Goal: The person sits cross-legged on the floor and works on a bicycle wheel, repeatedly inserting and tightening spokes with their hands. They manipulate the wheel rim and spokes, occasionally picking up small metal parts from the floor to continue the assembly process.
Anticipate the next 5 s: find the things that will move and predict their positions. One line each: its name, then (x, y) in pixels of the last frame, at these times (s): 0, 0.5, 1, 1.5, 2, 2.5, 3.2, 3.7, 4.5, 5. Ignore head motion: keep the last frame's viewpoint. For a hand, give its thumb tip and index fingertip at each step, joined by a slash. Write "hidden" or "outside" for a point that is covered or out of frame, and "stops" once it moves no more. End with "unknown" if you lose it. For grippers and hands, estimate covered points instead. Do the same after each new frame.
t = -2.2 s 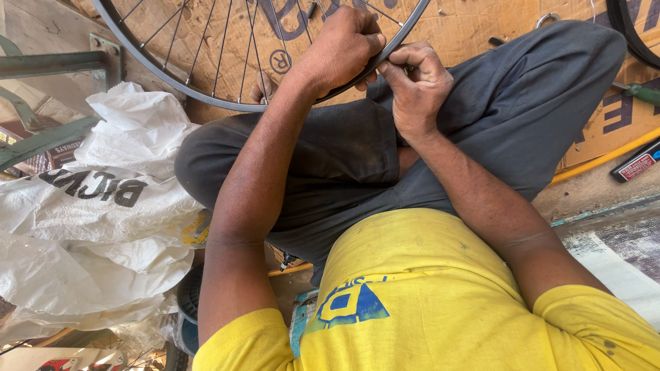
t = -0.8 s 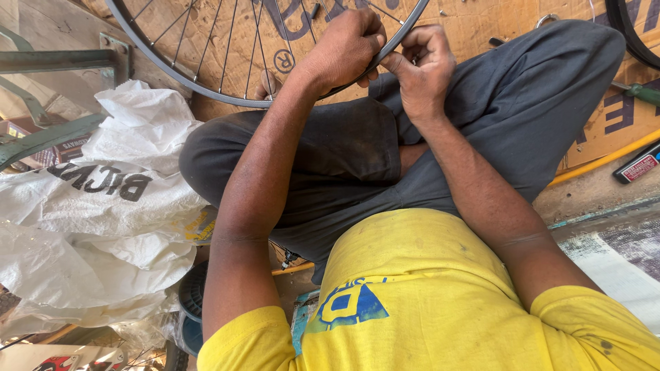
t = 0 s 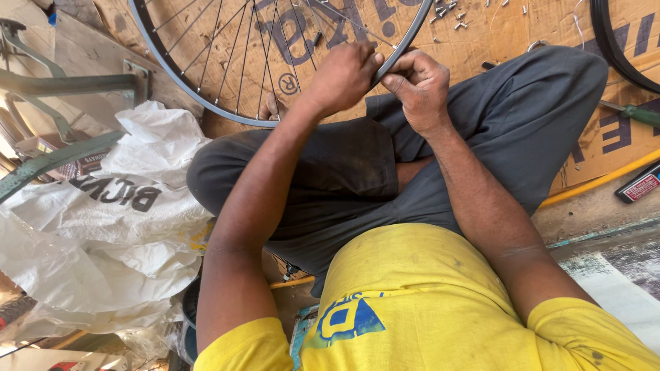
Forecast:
black-rimmed spoked bicycle wheel: (278, 43) (281, 43) (280, 44) (281, 53) (276, 51) (280, 37) (281, 10) (278, 7) (274, 27) (273, 36)
left hand: (382, 56)/(372, 66) (379, 58)/(371, 68) (384, 54)/(371, 68) (383, 54)/(371, 69) (366, 70)/(362, 77) (319, 14)/(307, 21) outside outside outside (353, 60)/(338, 56)
right hand: (385, 75)/(390, 71) (386, 75)/(390, 70) (384, 75)/(388, 71) (385, 75)/(389, 70) (455, 35)/(453, 21) (419, 37)/(414, 34) outside unknown

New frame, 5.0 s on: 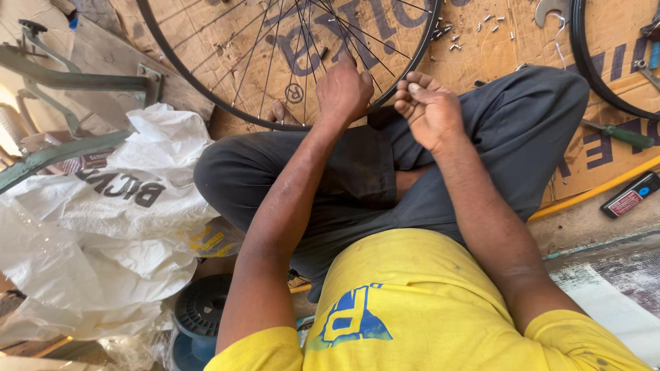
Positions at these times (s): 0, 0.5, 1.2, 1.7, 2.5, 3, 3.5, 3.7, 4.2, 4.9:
black-rimmed spoked bicycle wheel: (289, 45) (279, 48) (285, 57) (285, 61) (286, 62) (285, 57) (285, 53) (283, 54) (287, 54) (291, 61)
left hand: (363, 71)/(349, 67) (367, 83)/(357, 76) (376, 56)/(369, 56) (376, 57)/(368, 58) (375, 59)/(367, 59) (380, 68)/(370, 77) (380, 71)/(369, 77) (381, 69)/(368, 77) (377, 74)/(367, 84) (376, 83)/(367, 93)
right hand: (414, 81)/(411, 71) (423, 69)/(418, 68) (395, 84)/(398, 78) (380, 89)/(387, 89) (382, 84)/(388, 83) (382, 86)/(389, 84) (382, 86)/(386, 84) (381, 87)/(386, 85) (438, 59)/(433, 52) (422, 70)/(421, 66)

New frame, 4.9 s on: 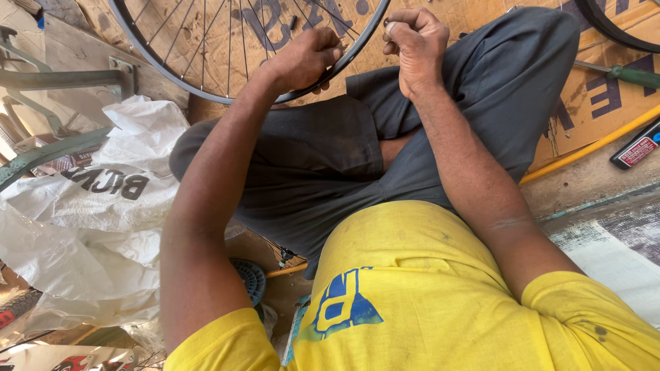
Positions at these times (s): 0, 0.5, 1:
left hand: (343, 46)/(337, 59) (335, 44)/(323, 34) (354, 26)/(350, 29)
right hand: (391, 24)/(390, 20) (364, 44)/(368, 42) (363, 45)/(363, 47)

